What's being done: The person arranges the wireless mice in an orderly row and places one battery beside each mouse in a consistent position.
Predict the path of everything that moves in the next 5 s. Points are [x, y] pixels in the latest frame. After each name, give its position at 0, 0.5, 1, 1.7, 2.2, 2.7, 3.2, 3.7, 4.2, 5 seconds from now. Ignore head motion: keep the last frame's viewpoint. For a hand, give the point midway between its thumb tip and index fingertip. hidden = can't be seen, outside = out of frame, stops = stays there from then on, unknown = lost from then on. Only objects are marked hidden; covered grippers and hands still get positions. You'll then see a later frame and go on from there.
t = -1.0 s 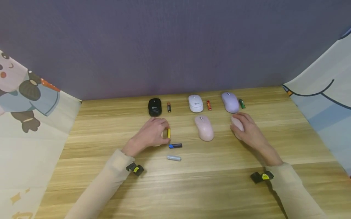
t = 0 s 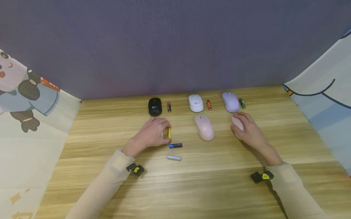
blue and black battery: [175, 146] [175, 146] [175, 146] [175, 146] [175, 146] [175, 146] [176, 146] [177, 146] [189, 137] [214, 125]
left hand: [172, 135] [172, 134] [165, 132] stops
right hand: [235, 121] [236, 120] [232, 121] [209, 128] [191, 138] [180, 145] [176, 147] [177, 148] [189, 139] [216, 126]

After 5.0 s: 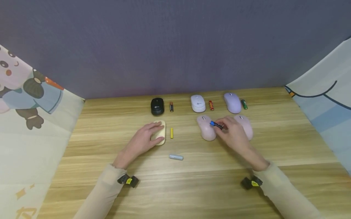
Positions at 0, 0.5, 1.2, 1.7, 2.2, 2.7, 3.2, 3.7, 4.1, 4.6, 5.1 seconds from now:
right hand: [218, 126] [224, 127] [224, 130] [222, 128] [221, 126] [221, 126] [222, 125] [222, 123] [220, 122] [210, 124] [195, 132]

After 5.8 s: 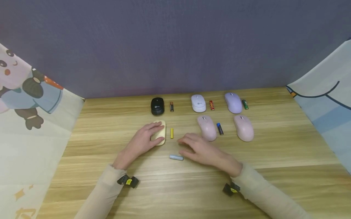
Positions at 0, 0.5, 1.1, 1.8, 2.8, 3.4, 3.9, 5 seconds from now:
pale blue-gray battery: [176, 158] [176, 158] [176, 157] [176, 158] [194, 143] [212, 133] [226, 127] [255, 123]
right hand: [180, 149] [175, 159] [174, 161] [175, 161] [194, 144] [213, 134] [228, 128] [258, 123]

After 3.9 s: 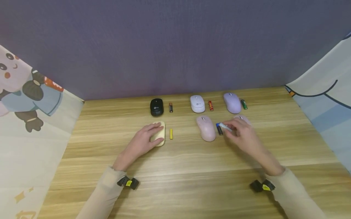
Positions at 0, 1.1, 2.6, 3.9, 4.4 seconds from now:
pale blue-gray battery: [225, 127] [254, 122] [256, 126] [256, 127] hidden
right hand: [227, 128] [257, 123] [259, 127] [259, 127] unknown

